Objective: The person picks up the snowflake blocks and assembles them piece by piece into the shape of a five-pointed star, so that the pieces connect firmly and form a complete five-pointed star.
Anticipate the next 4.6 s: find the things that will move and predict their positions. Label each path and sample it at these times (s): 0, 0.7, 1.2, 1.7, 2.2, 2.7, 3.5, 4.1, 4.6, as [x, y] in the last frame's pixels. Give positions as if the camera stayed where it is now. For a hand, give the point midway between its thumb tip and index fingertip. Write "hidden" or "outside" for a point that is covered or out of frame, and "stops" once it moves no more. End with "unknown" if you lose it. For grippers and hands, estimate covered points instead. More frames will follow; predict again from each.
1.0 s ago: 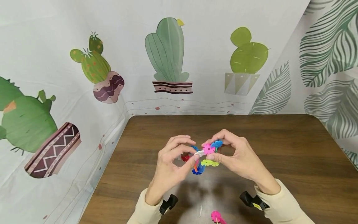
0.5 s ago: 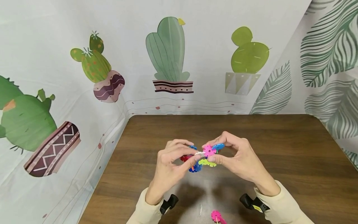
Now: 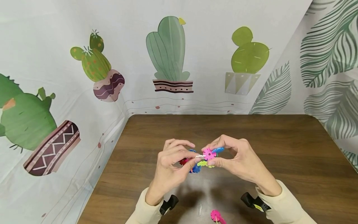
multicolored snowflake block assembly: [203, 159] [203, 154] [205, 152] [199, 152] [198, 153] [194, 151] stops
pink and yellow snowflake block piece: [217, 217] [217, 217] [217, 217] [217, 217] [217, 217] [217, 217] [217, 216] [230, 168] [241, 144]
left hand: [201, 160] [191, 145] [203, 147] [199, 146] [199, 151] [195, 147] [197, 146] [194, 147] [197, 148]
right hand: [209, 159] [216, 151] [220, 147] [217, 149] [216, 151] [216, 175] [218, 213] [235, 169] [248, 150]

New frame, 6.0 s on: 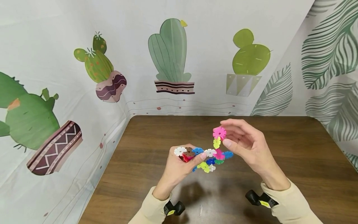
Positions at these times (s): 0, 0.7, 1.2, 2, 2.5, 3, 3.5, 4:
pink and yellow snowflake block piece: [219, 137] [215, 143] [214, 148] [212, 148] [210, 149] [208, 154] [205, 148] [207, 144]
left hand: [204, 157] [203, 161] [203, 162] [203, 161] [202, 162] [201, 163] [203, 157] [201, 148]
right hand: [225, 134] [219, 146] [217, 150] [215, 151] [215, 156] [210, 159] [208, 156] [215, 156]

